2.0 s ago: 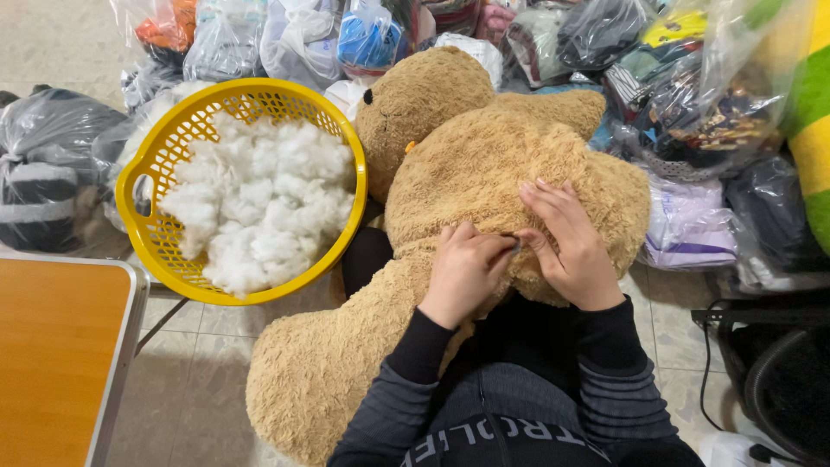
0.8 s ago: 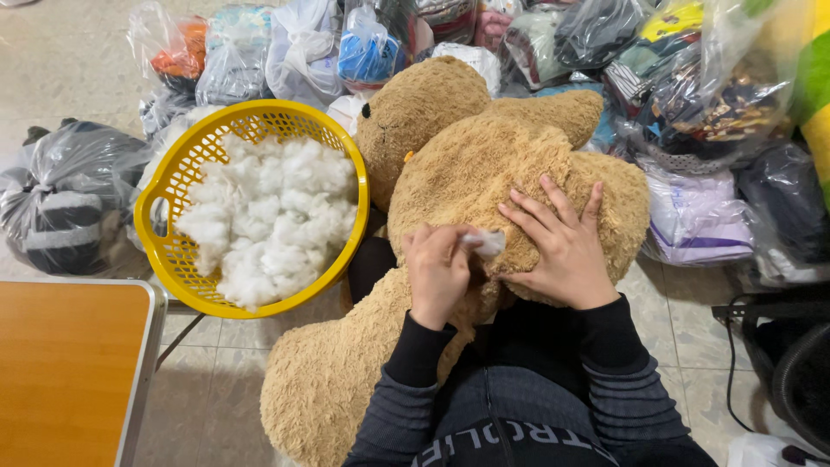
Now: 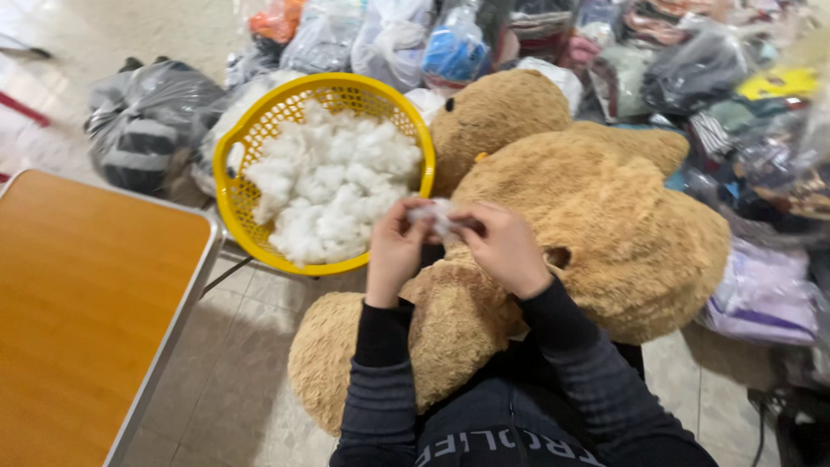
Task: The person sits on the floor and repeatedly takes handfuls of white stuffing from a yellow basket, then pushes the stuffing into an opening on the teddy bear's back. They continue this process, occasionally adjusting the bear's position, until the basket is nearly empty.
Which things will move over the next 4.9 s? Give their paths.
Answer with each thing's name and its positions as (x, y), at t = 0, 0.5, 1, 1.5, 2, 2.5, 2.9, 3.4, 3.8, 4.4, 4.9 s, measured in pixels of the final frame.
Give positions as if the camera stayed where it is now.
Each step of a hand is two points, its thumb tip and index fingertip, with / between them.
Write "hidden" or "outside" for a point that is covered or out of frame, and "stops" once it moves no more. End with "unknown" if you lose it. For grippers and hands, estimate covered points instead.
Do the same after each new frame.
tan teddy bear: (545, 214) (545, 214) (545, 214) (531, 212) (534, 210) (531, 209) (540, 214) (538, 211) (528, 208) (509, 217) (521, 218)
white stuffing clump: hidden hidden hidden hidden hidden hidden hidden (560, 259) (541, 259) stops
left hand: (428, 217)/(430, 205) (315, 217)/(282, 223) (399, 207)/(397, 194) (549, 262)/(566, 244) (572, 255)/(576, 240) (565, 269)/(565, 244) (562, 269)/(556, 263) (546, 270)/(542, 261) (527, 263)/(521, 260) (530, 262)/(526, 254) (534, 263)/(530, 254)
right hand: (460, 229)/(455, 218) (348, 199)/(347, 165) (416, 238)/(412, 215) (566, 252)/(594, 201) (591, 246)/(662, 189) (599, 247)/(597, 214) (579, 247)/(603, 200) (589, 243)/(590, 205) (585, 239)/(578, 220) (561, 231)/(550, 224) (562, 261)/(622, 228)

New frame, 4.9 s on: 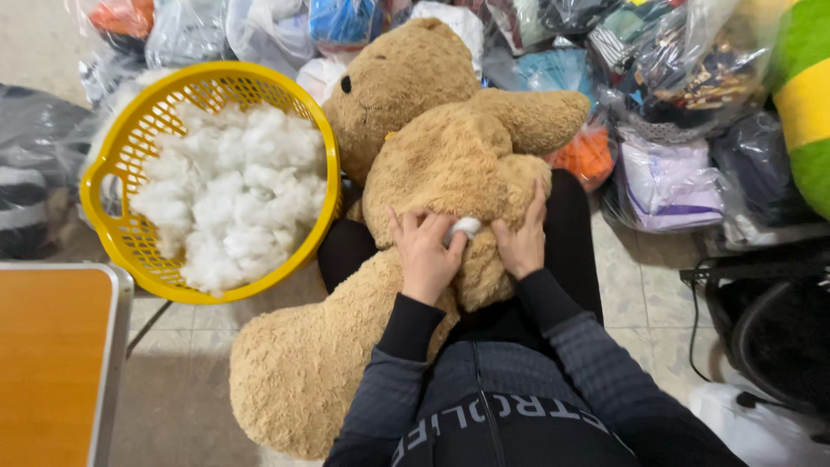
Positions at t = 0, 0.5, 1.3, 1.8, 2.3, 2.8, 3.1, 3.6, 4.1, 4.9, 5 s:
white stuffing clump: (464, 228) (472, 226) (477, 227) (467, 228) (462, 228) (473, 233) (459, 236) (478, 232) (452, 235) (229, 219) (229, 219)
left hand: (463, 232)/(458, 223) (473, 235)/(463, 221) (461, 237)/(464, 227) (449, 228)/(452, 216) (443, 218)/(443, 214) (455, 237)/(468, 216) (439, 229)/(447, 216) (472, 256)/(466, 213) (441, 227)/(434, 223) (312, 234)/(304, 216) (348, 218)/(328, 198)
right hand: (493, 220)/(543, 175) (497, 218)/(513, 188) (500, 221)/(483, 200) (500, 223)/(486, 200) (479, 224)/(472, 214) (496, 226)/(481, 215) (481, 247)/(468, 222) (498, 236)/(491, 227) (468, 259)/(477, 228) (460, 249)/(455, 229) (461, 246)/(456, 231)

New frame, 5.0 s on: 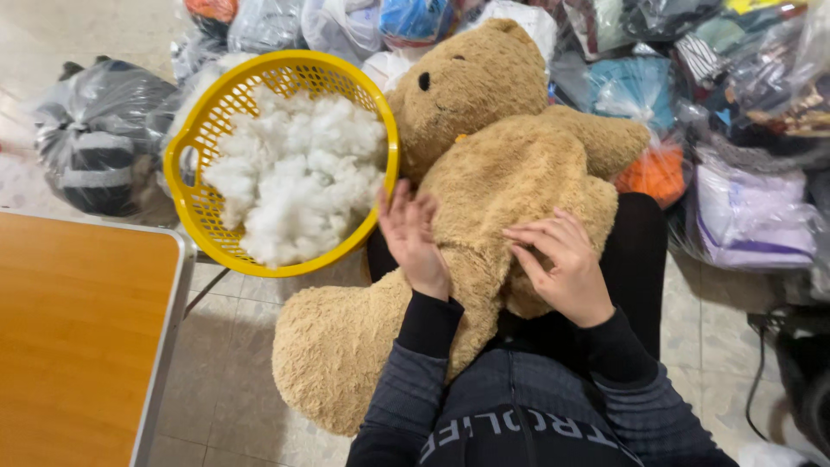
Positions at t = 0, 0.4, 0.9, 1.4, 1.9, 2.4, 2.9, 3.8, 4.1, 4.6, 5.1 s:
white stuffing clump: hidden hidden hidden (520, 235) (529, 237) (528, 236) (522, 236) (503, 238) (460, 215) (547, 272) (503, 245)
left hand: (405, 210)/(387, 190) (508, 252)/(516, 260) (514, 240)/(505, 245) (516, 231)/(504, 242) (515, 240)/(515, 241) (528, 244)/(514, 245) (503, 232)/(503, 228) (487, 241)/(491, 224) (462, 228)/(451, 207) (524, 285)/(545, 249) (524, 256)/(507, 231)
right hand: (514, 248)/(511, 233) (549, 241)/(559, 235) (551, 238)/(545, 236) (548, 241)/(531, 207) (561, 239)/(541, 207) (557, 237)/(539, 206) (535, 248)/(529, 226) (517, 250)/(521, 228) (539, 240)/(537, 236) (569, 266)/(571, 264) (534, 229)/(534, 215)

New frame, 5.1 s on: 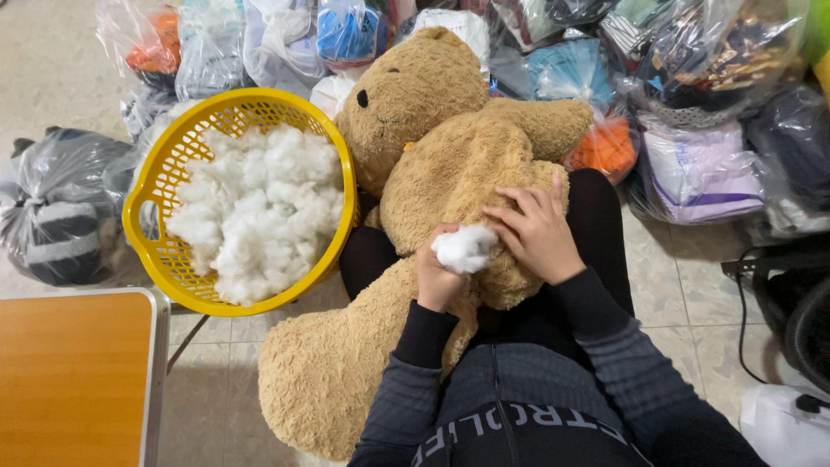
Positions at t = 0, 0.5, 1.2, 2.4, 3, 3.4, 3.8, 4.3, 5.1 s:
tan teddy bear: (460, 197) (462, 196) (459, 196) (462, 195) (450, 215) (448, 207) (452, 203) stops
white stuffing clump: (464, 248) (492, 274) (460, 252) (427, 248) (266, 237) hidden hidden hidden hidden
left hand: (488, 255)/(467, 233) (504, 280)/(497, 253) (481, 259)/(463, 236) (433, 229)/(419, 225) (297, 236)/(292, 234) (318, 232)/(291, 240) (425, 242)/(430, 242) (471, 237)/(470, 227) (468, 231)/(463, 221)
right hand: (493, 228)/(490, 214) (499, 191)/(500, 191) (494, 241)/(495, 241) (484, 263)/(484, 234) (490, 253)/(487, 236) (493, 252)/(496, 244) (483, 251)/(490, 242) (496, 250)/(513, 237) (496, 259)/(520, 249)

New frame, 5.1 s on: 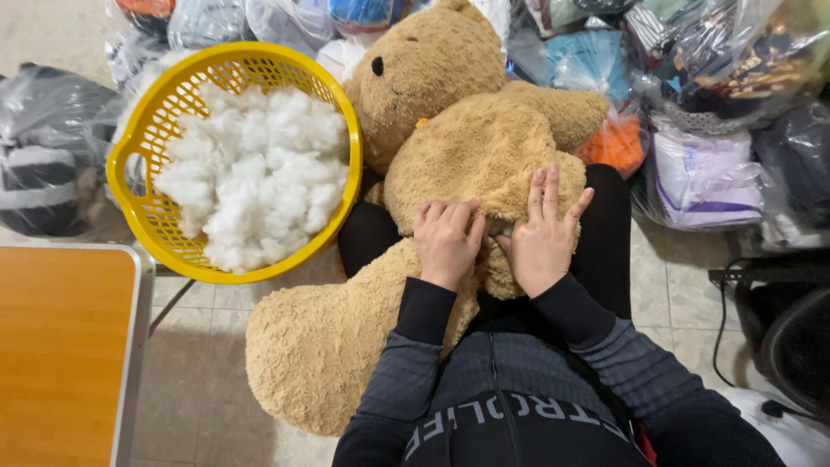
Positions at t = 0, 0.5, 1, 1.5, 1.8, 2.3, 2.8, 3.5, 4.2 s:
white stuffing clump: hidden hidden (492, 244) (501, 236) (496, 226) (438, 218) (427, 203) (436, 205) (465, 209)
left hand: (481, 213)/(477, 202) (481, 214)/(479, 202) (479, 213)/(477, 202) (515, 273)/(514, 205) (468, 230)/(485, 214) (440, 212)/(447, 202) (432, 202)/(422, 186) (441, 206)/(431, 190) (461, 217)/(460, 192)
right hand: (503, 245)/(528, 237) (511, 222)/(518, 222) (513, 253)/(511, 256) (513, 237)/(518, 234) (499, 246)/(517, 206) (510, 228)/(514, 210) (500, 230)/(509, 232) (494, 231)/(499, 227) (512, 238)/(508, 238)

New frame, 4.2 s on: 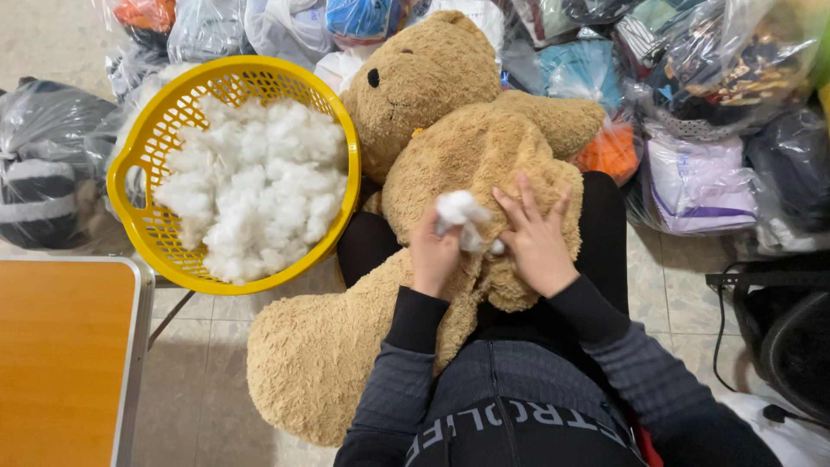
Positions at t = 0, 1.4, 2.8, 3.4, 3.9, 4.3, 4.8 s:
white stuffing clump: (462, 217) (449, 231) (435, 223) (285, 176) hidden hidden hidden
left hand: (458, 225)/(457, 199) (461, 232)/(450, 214) (461, 237)/(433, 208) (274, 189)/(278, 181) (459, 235)/(464, 242) (494, 236)/(493, 236) (503, 237)/(499, 239)
right hand: (509, 244)/(505, 244) (478, 269)/(487, 215) (479, 238)/(464, 224) (474, 255)/(466, 241) (506, 236)/(507, 224) (512, 223)/(532, 188) (522, 206)/(539, 180)

